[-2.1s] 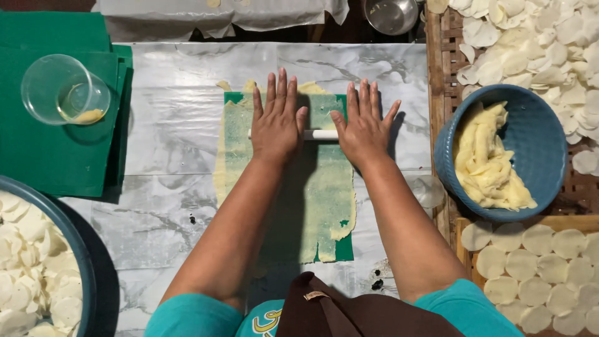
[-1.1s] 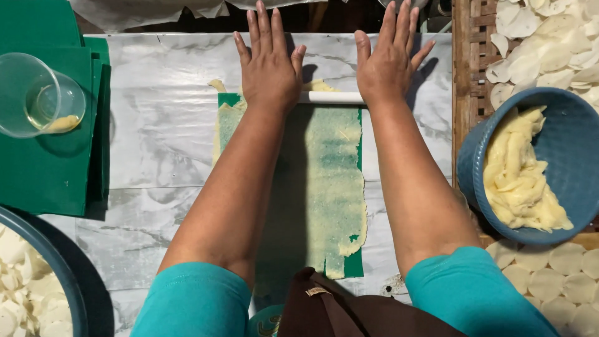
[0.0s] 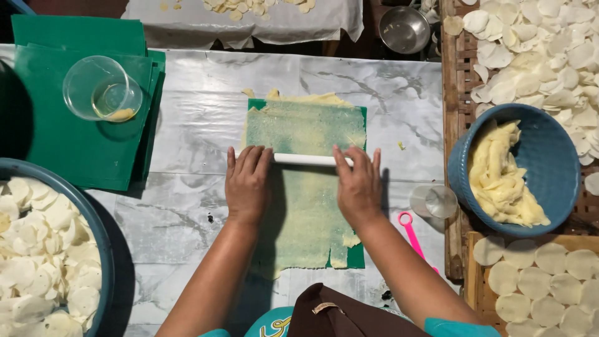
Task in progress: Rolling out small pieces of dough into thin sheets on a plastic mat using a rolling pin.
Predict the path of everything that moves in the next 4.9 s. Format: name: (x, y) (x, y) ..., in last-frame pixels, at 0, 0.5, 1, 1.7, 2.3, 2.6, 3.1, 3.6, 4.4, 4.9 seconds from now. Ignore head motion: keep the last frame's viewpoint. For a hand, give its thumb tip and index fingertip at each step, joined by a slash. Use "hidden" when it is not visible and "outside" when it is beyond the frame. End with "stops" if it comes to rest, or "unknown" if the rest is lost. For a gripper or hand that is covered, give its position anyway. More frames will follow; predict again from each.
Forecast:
white rolling pin: (301, 160) (298, 120) (299, 101) (314, 112) (329, 226) (329, 245) (332, 239) (333, 242) (339, 251) (333, 299)
left hand: (265, 168)/(270, 150) (249, 83)/(235, 59) (238, 63)/(216, 33) (208, 84)/(184, 59) (311, 212)/(297, 184) (310, 255)/(302, 226) (315, 245)/(305, 216) (315, 249)/(307, 220) (316, 231)/(307, 201) (298, 308)/(308, 287)
right hand: (340, 170)/(334, 150) (299, 97)/(317, 66) (289, 73)/(303, 42) (348, 130)/(337, 111) (346, 225)/(359, 195) (353, 263)/(369, 234) (354, 255)/(375, 225) (355, 259)/(375, 227) (362, 240)/(371, 212) (375, 316)/(370, 300)

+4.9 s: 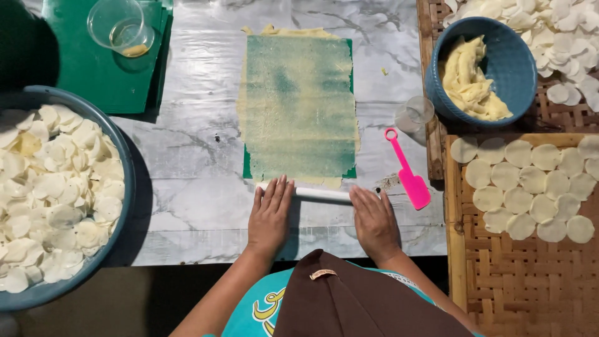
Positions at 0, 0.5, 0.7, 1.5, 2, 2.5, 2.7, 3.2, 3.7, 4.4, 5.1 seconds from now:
white rolling pin: (316, 194) (322, 215) (322, 216) (323, 218) (324, 217) (325, 216) (325, 215) (330, 198) (334, 170) (333, 179) (332, 146)
small pinch of yellow dough: hidden hidden hidden hidden (552, 95) (411, 124) (346, 165) stops
left hand: (285, 207)/(293, 182) (287, 217)/(293, 207) (288, 220)/(293, 209) (287, 219)/(292, 209) (288, 218)/(292, 208) (288, 216)/(293, 206) (290, 217)/(294, 203) (295, 202)/(297, 189) (311, 167)/(310, 148) (310, 182)/(308, 157) (313, 127)/(300, 101)
right hand: (355, 209)/(349, 191) (475, 118)/(474, 126) (498, 103)/(511, 93) (493, 116)/(508, 109) (550, 101)/(569, 96) (424, 128)/(419, 118) (345, 169)/(344, 165) (360, 155)/(370, 147) (351, 173)/(361, 147) (364, 190)/(360, 173) (345, 149)/(359, 124)

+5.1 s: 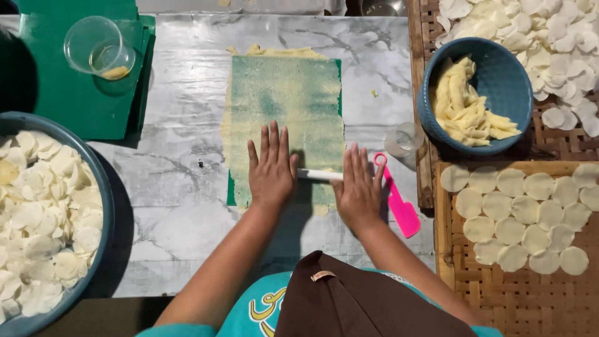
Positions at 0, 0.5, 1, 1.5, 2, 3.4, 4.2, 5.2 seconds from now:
white rolling pin: (318, 174) (320, 155) (321, 129) (320, 107) (321, 95) (328, 52) (295, 102) (273, 149)
left hand: (298, 155)/(285, 128) (301, 123)/(291, 99) (311, 102)/(299, 78) (312, 76)/(302, 52) (312, 79)/(302, 55) (310, 17)/outside (204, 19)/outside (237, 105)/(223, 81)
right hand: (331, 178)/(346, 151) (333, 139)/(353, 114) (332, 110)/(355, 89) (338, 89)/(363, 71) (336, 89)/(362, 68) (344, 17)/(362, 0) (340, 113)/(325, 90) (296, 116)/(310, 90)

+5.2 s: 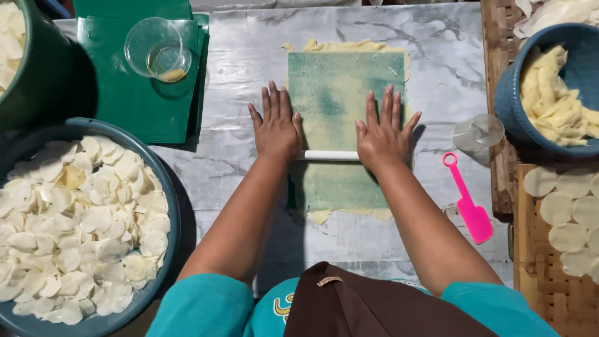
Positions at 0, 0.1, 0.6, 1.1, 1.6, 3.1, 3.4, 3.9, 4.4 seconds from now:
white rolling pin: (332, 155) (329, 160) (330, 177) (326, 189) (327, 196) (330, 192) (340, 171) (343, 115) (344, 85)
left hand: (298, 113)/(283, 89) (297, 123)/(284, 97) (297, 129)/(278, 104) (296, 140)/(276, 115) (296, 156)/(276, 130) (291, 196)/(294, 182) (319, 178)/(303, 150) (319, 74)/(299, 51) (327, 65)/(309, 39)
right hand: (357, 121)/(370, 94) (357, 131)/(369, 105) (363, 144)/(377, 119) (363, 154)/(381, 130) (355, 178)/(375, 151) (387, 210)/(379, 187) (355, 173)/(375, 144) (360, 64)/(381, 34) (359, 58)/(376, 30)

